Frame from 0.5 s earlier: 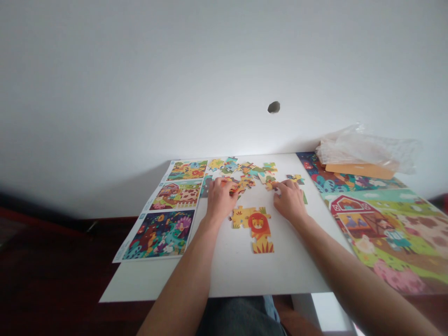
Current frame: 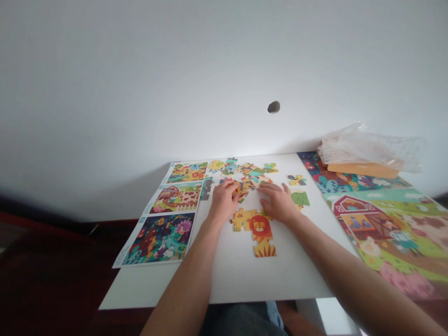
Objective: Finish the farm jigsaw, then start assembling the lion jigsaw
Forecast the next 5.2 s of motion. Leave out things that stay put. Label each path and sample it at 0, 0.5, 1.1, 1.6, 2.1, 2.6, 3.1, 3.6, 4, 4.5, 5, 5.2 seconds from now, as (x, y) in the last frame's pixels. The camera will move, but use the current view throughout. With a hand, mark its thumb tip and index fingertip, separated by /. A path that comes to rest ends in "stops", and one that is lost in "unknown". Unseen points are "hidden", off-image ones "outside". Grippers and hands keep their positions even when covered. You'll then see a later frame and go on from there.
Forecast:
yellow puzzle piece with lion legs and grass: (265, 248) (265, 248) (265, 248) (265, 248) (265, 248) (265, 248) (265, 248) (265, 248) (265, 249) (255, 249) stops
lion cub face puzzle piece: hidden hidden hidden hidden hidden hidden hidden hidden (267, 204) (271, 214) (271, 221) (271, 220)
left hand: (238, 193)/(242, 186) (229, 192)/(231, 187) (233, 195)/(234, 186) (237, 196)/(236, 187) (238, 196)/(237, 190) (232, 196)/(236, 185) (240, 195)/(238, 188) (241, 190)/(239, 180) (260, 226)/(257, 190) (250, 225)/(255, 202) (252, 227)/(256, 211) (252, 227)/(256, 211)
right hand: (264, 201)/(256, 191) (265, 191)/(267, 180) (272, 191)/(271, 187) (261, 201)/(252, 188) (263, 197)/(259, 191) (258, 203)/(253, 193) (258, 202)/(255, 196) (265, 188)/(263, 183) (265, 192)/(262, 190) (271, 207)/(270, 204) (271, 211)/(268, 210) (270, 211)/(267, 210)

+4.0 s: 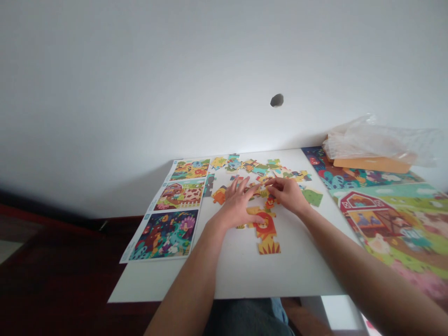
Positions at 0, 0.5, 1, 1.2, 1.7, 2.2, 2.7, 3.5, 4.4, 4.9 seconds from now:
yellow puzzle piece with lion legs and grass: (269, 245) (258, 245) stops
lion cub face puzzle piece: (270, 201) (275, 211) (275, 217) stops
left hand: (263, 222)/(260, 186) (254, 222)/(259, 198) (255, 223)/(259, 208) (255, 223)/(260, 208) (255, 222)/(261, 207) (254, 222)/(262, 208) (256, 224)/(265, 216) stops
right hand: (268, 188)/(265, 186) (274, 203)/(273, 200) (274, 207)/(271, 206) (273, 207)/(271, 206) (271, 214)/(269, 204) (273, 206)/(271, 204) (271, 207)/(268, 207) (270, 211)/(266, 209) (281, 192)/(275, 191) (275, 198)/(269, 197)

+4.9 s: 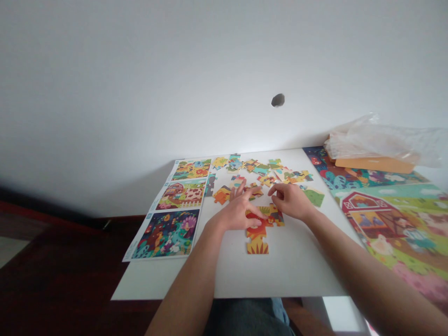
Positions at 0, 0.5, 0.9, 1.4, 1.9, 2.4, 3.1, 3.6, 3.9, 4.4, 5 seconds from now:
left hand: (260, 225)/(266, 217) (259, 224)/(265, 218) (259, 224)/(266, 218) (258, 211)/(262, 211) (240, 194)/(241, 186) (244, 197)/(252, 194) (240, 194)/(241, 185) (236, 188)/(234, 179) (228, 188)/(226, 182) (231, 188)/(226, 183) (232, 187)/(227, 182)
right hand: (276, 198)/(270, 197) (272, 206)/(265, 207) (272, 207)/(265, 207) (269, 209)/(263, 209) (278, 193)/(276, 185) (267, 198)/(263, 195) (270, 195)/(266, 188) (270, 193)/(266, 190) (269, 194)/(266, 190) (270, 195)/(266, 191) (275, 188)/(275, 178)

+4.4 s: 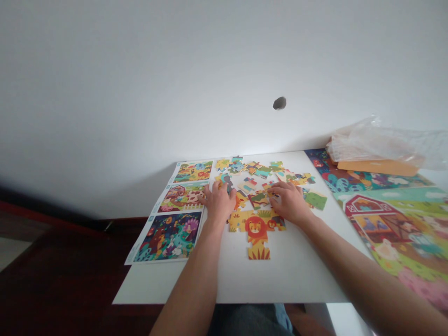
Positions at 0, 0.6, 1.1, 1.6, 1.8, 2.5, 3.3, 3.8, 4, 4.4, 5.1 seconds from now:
yellow puzzle piece with lion legs and grass: (258, 251) (258, 251) (258, 251) (258, 251) (258, 251) (258, 251) (258, 251) (272, 255) (271, 255) (274, 257) (274, 259)
red-maned lion face puzzle piece: (255, 227) (255, 227) (255, 227) (255, 227) (255, 227) (255, 227) (255, 227) (264, 230) (264, 229) (267, 232) (267, 233)
yellow leopard puzzle piece: (237, 222) (237, 222) (237, 222) (237, 222) (237, 222) (237, 222) (237, 222) (244, 227) (245, 225) stops
orange and yellow patterned puzzle piece: hidden hidden hidden (285, 183) (284, 183) (287, 179) (257, 193) (242, 194) (244, 196) (246, 196) (229, 193)
left hand: (233, 190)/(228, 185) (234, 190)/(229, 184) (251, 201)/(255, 194) (253, 202)/(258, 195) (255, 203)/(259, 195) (257, 205)/(260, 195) (250, 188)/(249, 192) (234, 186)/(239, 183) (237, 189)/(244, 186) (238, 190)/(245, 188) (224, 188)/(231, 186)
right hand: (272, 198)/(268, 194) (277, 191)/(277, 180) (278, 189)/(280, 184) (285, 187)/(283, 179) (286, 187)/(284, 178) (289, 186)/(286, 171) (257, 209)/(255, 193) (263, 228)/(259, 217) (265, 227)/(258, 211) (268, 228)/(257, 214) (266, 227)/(261, 219)

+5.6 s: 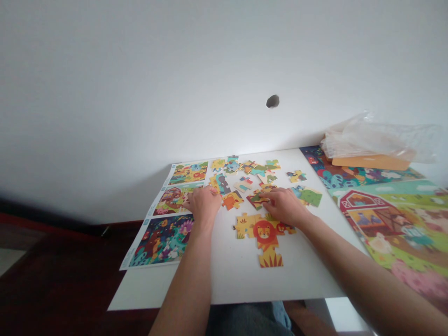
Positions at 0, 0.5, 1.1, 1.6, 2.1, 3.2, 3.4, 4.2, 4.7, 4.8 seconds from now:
orange lion body corner puzzle piece: (232, 200) (237, 200) (242, 202) (247, 195) (258, 198) (291, 248) (290, 247) (293, 251) stops
left hand: (214, 196)/(217, 192) (239, 198)/(234, 191) (248, 206)/(245, 195) (250, 196)/(254, 192) (252, 193)/(254, 185) (269, 228)/(274, 225) (268, 227)/(275, 224) (268, 230)/(273, 221) (250, 202)/(256, 197) (247, 201)/(255, 196)
right hand: (265, 202)/(259, 197) (267, 196)/(262, 192) (261, 202)/(257, 198) (255, 204)/(252, 194) (263, 198)/(269, 204) (301, 246)/(309, 268) (299, 248)/(310, 269) (266, 192)/(270, 199) (261, 194)/(261, 192) (261, 194)/(261, 191)

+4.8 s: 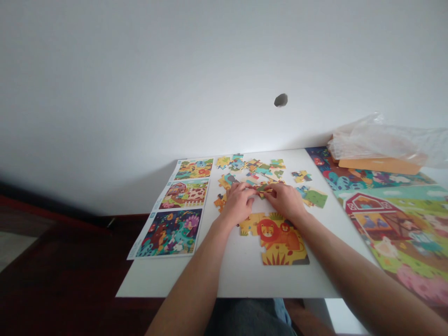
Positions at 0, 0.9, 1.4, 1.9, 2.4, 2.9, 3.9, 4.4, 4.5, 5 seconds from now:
left hand: (251, 199)/(259, 194) (233, 196)/(245, 187) (254, 200)/(260, 195) (255, 197)/(252, 192) (248, 188)/(251, 179) (246, 182)/(249, 179) (254, 189)/(250, 174) (247, 188)/(247, 177) (246, 189)/(248, 179) (230, 189)/(235, 184)
right hand: (265, 192)/(265, 190) (263, 196)/(265, 184) (259, 200)/(259, 186) (260, 198)/(261, 184) (259, 195)/(259, 179) (263, 190)/(262, 193) (265, 189)/(262, 180) (267, 188)/(264, 182) stops

